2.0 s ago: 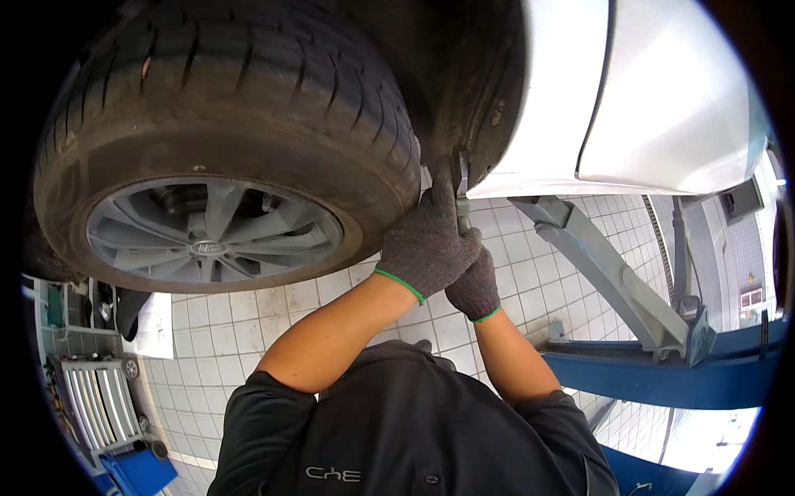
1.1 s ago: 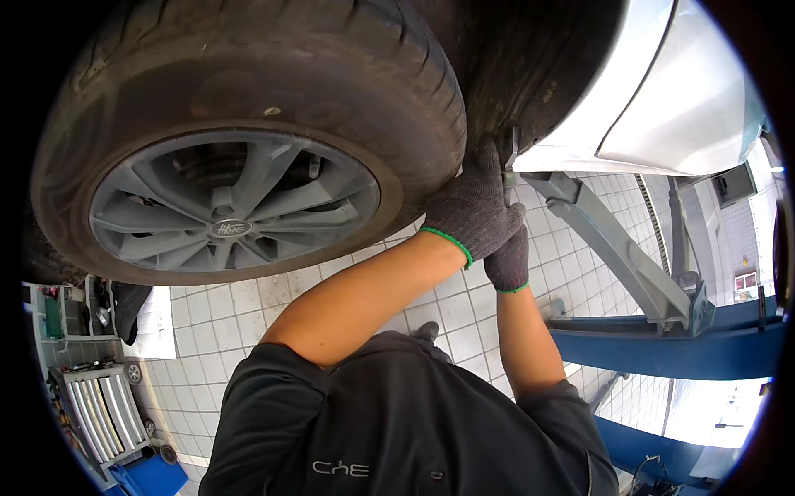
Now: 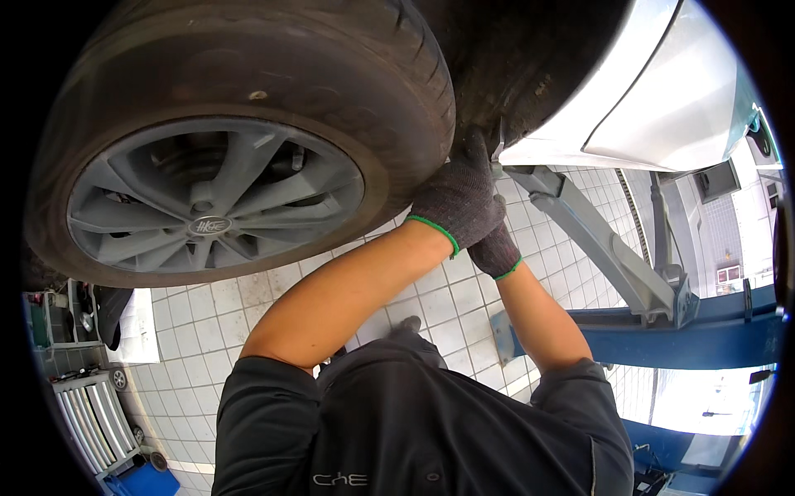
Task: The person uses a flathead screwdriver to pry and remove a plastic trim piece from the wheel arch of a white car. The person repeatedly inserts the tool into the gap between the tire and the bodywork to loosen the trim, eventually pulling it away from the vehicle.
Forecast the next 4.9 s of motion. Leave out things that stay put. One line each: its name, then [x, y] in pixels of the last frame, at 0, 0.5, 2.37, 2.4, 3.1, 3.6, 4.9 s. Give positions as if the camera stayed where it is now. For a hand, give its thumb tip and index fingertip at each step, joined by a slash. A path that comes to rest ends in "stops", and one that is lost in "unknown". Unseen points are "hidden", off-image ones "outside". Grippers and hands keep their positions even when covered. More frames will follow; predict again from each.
left hand: [487, 198]/[475, 160] [490, 200]/[478, 148] [474, 189]/[473, 157] [476, 191]/[473, 157] [486, 193]/[476, 148] [480, 189]/[475, 166] [477, 204]/[473, 191]
right hand: [484, 193]/[452, 188] [487, 194]/[453, 190] [427, 205]/[434, 177] [428, 205]/[435, 177] [467, 201]/[444, 188] [443, 193]/[437, 172] [432, 207]/[428, 184]

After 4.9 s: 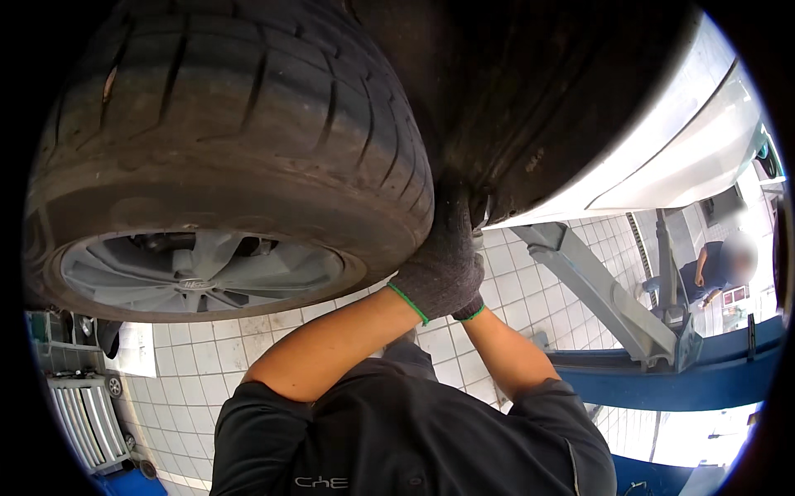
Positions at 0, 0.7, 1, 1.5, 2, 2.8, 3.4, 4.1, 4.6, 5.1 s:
flat metal pry tool (screwdriver) with dark handle: [478, 232] [457, 249] [454, 322] [451, 407] [458, 432] [474, 369] [421, 415] [449, 403] [442, 394] [450, 346]
left hand: [467, 268]/[464, 254] [468, 271]/[441, 200] [449, 343]/[434, 278] [465, 287]/[463, 234] [262, 371]/[262, 362] [250, 414]/[241, 405] [237, 400]/[230, 390] [273, 411]/[263, 403] [272, 420]/[263, 412] [250, 417]/[240, 406]
right hand: [423, 265]/[420, 240] [440, 294]/[440, 268] [434, 355]/[441, 338] [438, 431]/[446, 427] [448, 444]/[449, 446] [459, 391]/[462, 393] [422, 433]/[432, 435] [453, 424]/[463, 425] [444, 417]/[453, 414] [437, 382]/[446, 368]

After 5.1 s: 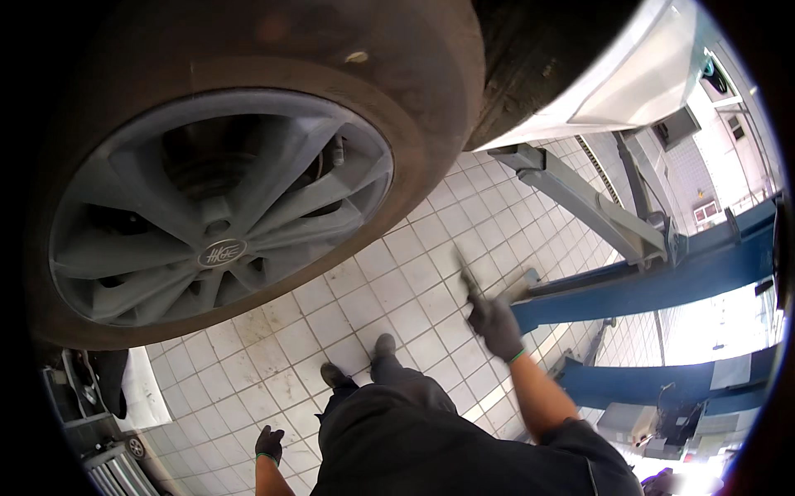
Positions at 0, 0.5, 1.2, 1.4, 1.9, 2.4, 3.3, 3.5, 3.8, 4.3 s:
flat metal pry tool (screwdriver) with dark handle: [471, 283] [515, 173] [509, 166] [511, 174] [439, 289] [344, 356] [149, 402] [101, 406] [89, 439] hidden
left hand: [282, 431]/[268, 425] [279, 435]/[268, 430] [287, 445]/[275, 442] [292, 443]/[278, 440] [336, 473]/[325, 476] outside outside outside outside outside
right hand: [469, 322]/[472, 306] [502, 221]/[500, 231] [495, 196]/[494, 204] [523, 190]/[515, 198] [445, 304]/[448, 308] [344, 365]/[357, 359] [154, 404]/[157, 396] [110, 411]/[113, 408] [93, 442]/[90, 432] unknown

